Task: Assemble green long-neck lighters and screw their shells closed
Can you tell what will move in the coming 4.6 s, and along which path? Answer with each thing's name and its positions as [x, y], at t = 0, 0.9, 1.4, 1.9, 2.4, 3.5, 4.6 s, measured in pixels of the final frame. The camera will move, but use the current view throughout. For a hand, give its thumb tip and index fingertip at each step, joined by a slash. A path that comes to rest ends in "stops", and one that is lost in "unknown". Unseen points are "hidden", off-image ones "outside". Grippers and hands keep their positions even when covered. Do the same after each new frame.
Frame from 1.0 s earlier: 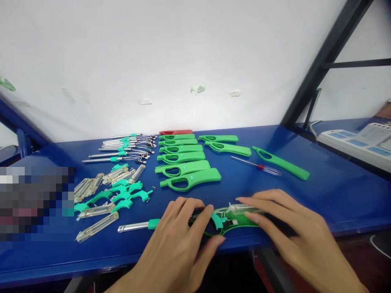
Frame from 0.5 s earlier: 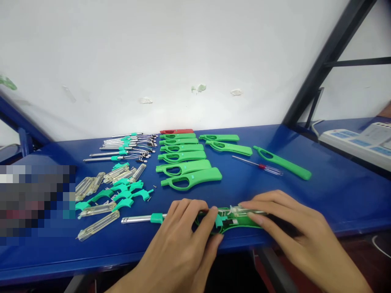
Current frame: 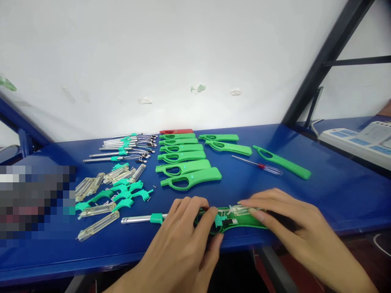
left hand: [213, 228]/[221, 213] [213, 230]/[220, 215] [215, 228]/[223, 213] [214, 229]/[222, 213] [215, 228]/[223, 212] [214, 231]/[224, 219] [219, 232]/[231, 218]
right hand: [250, 211]/[237, 202] [250, 210]/[237, 207] [250, 211]/[236, 204] [252, 211]/[237, 206] [251, 210]/[240, 209] [250, 215]/[238, 210] [253, 218]/[238, 211]

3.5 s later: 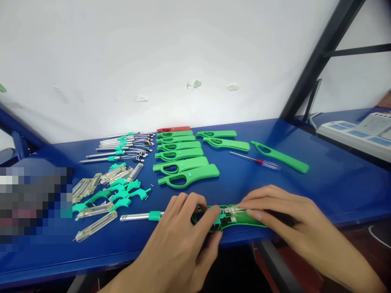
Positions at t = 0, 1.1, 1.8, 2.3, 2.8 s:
right hand: [247, 211]/[236, 207] [250, 214]/[236, 207] [245, 211]/[241, 213] [244, 211]/[238, 207] [247, 212]/[238, 210]

